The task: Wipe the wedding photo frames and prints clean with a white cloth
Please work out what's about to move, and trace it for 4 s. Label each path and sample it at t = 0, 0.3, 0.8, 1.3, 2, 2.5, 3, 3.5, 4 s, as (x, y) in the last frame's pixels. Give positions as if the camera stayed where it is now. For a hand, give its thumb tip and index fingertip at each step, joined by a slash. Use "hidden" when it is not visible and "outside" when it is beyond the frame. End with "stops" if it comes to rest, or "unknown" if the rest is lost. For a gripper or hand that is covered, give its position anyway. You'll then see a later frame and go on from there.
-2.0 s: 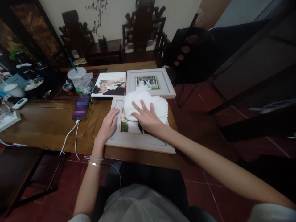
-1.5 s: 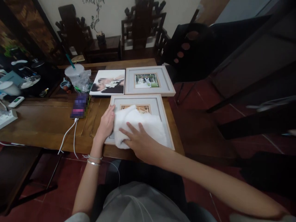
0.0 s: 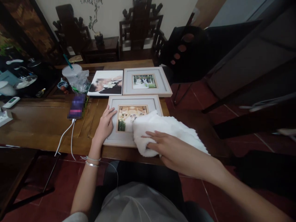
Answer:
white cloth: (166, 134) (139, 134) (179, 126) (135, 98) (176, 126) (168, 109) (163, 120) (158, 125) (152, 97)
right hand: (160, 152)/(146, 152) (133, 152)/(122, 150) (172, 140)/(160, 138) (129, 108)/(124, 109) (175, 140)/(160, 138) (166, 124)/(155, 121) (165, 135)/(151, 133) (155, 141)/(144, 138) (149, 111)/(139, 108)

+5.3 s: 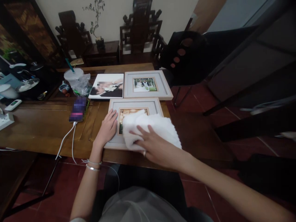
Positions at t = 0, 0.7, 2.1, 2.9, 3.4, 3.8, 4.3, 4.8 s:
white cloth: (151, 132) (133, 114) (183, 144) (130, 100) (170, 111) (164, 108) (173, 145) (140, 115)
left hand: (117, 120)/(120, 113) (112, 115)/(115, 106) (118, 120)/(121, 116) (112, 125)/(124, 122) (111, 124)/(123, 116) (111, 123)/(123, 116) (117, 120)/(120, 113) (114, 120)/(118, 111)
right hand: (144, 149)/(132, 145) (120, 129)/(117, 125) (173, 159)/(159, 152) (127, 111)/(120, 111) (169, 124)/(155, 124) (166, 122)/(151, 121) (177, 163)/(157, 161) (137, 129)/(126, 125)

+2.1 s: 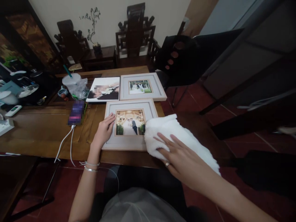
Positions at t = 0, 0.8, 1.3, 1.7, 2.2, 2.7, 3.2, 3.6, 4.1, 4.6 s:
white cloth: (178, 143) (126, 102) (164, 111) (158, 109) (168, 144) (136, 116) (159, 121) (162, 134) (164, 149) (162, 139)
framed wedding photo with golden backdrop: (131, 122) (131, 122) (131, 122) (131, 122) (131, 122) (131, 122) (131, 122) (128, 135) (108, 115) (150, 83)
left hand: (115, 122)/(118, 117) (109, 127)/(121, 123) (108, 126)/(119, 118) (109, 125)/(119, 118) (113, 122)/(116, 115) (110, 122)/(115, 113) (110, 122)/(105, 112) (105, 135)/(104, 132) (78, 125)/(83, 121) (114, 89)/(121, 90)
right hand: (167, 158)/(154, 151) (124, 112)/(117, 113) (163, 123)/(150, 124) (160, 122)/(147, 121) (171, 161)/(152, 160) (133, 129)/(123, 127) (174, 139)/(157, 137) (176, 154)/(164, 157) (164, 146)/(156, 151) (180, 98)/(181, 94)

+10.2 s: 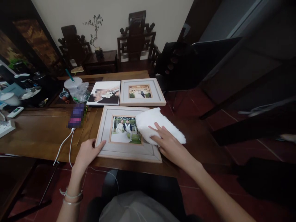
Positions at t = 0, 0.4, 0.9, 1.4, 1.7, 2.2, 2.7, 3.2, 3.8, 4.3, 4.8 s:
white cloth: (157, 126) (160, 129) (139, 104) (148, 109) (162, 121) (157, 114) (159, 135) (159, 131) (152, 108) (158, 152) (151, 108)
left hand: (106, 141)/(101, 143) (106, 133)/(114, 123) (111, 131)/(116, 125) (108, 130)/(114, 123) (112, 130)/(114, 122) stops
right hand: (165, 143)/(148, 139) (169, 146)/(150, 141) (140, 118)/(130, 117) (148, 117)/(136, 117) (166, 135)/(148, 130) (158, 129)/(144, 123) (159, 150)/(142, 141) (154, 147)/(139, 139) (148, 122)/(138, 115) (160, 174)/(139, 167) (148, 122)/(137, 115)

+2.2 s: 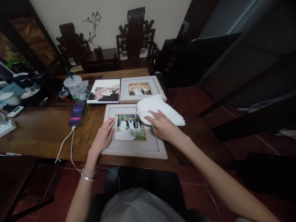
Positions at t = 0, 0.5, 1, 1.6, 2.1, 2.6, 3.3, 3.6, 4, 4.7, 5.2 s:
white cloth: (158, 111) (160, 131) (160, 127) (153, 105) (159, 148) (151, 105) (150, 117) (148, 110) (152, 143) (152, 133) (127, 118)
right hand: (158, 126)/(144, 120) (160, 146)/(143, 137) (155, 143)/(140, 135) (148, 118)/(138, 112) (161, 169)/(141, 163) (148, 118)/(137, 112) (154, 129)/(137, 127) (149, 123)/(135, 120) (160, 162)/(137, 159) (151, 148)/(135, 144) (116, 130)/(113, 128)

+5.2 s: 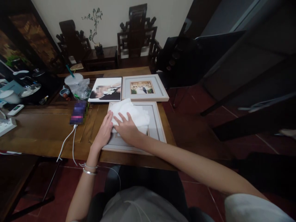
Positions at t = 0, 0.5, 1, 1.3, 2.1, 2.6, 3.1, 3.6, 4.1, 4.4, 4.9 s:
white cloth: (129, 117) (141, 138) (138, 137) (168, 139) (171, 122) (128, 104) (166, 110) (158, 104) (170, 142) (160, 111) (165, 138)
left hand: (112, 122)/(113, 112) (114, 122)/(117, 116) (112, 123)/(118, 118) (117, 125)/(118, 117) (114, 125)/(119, 118) (111, 126)/(120, 120) (110, 126)/(120, 119) (114, 125)/(120, 119) stops
right hand: (118, 128)/(115, 127) (142, 155)/(129, 154) (140, 154)/(126, 154) (171, 156)/(153, 159) (175, 136)/(159, 132) (129, 112)/(121, 115) (166, 122)/(153, 122) (162, 118)/(148, 115) (179, 158)/(154, 154) (160, 123)/(146, 117) (167, 154)/(150, 150)

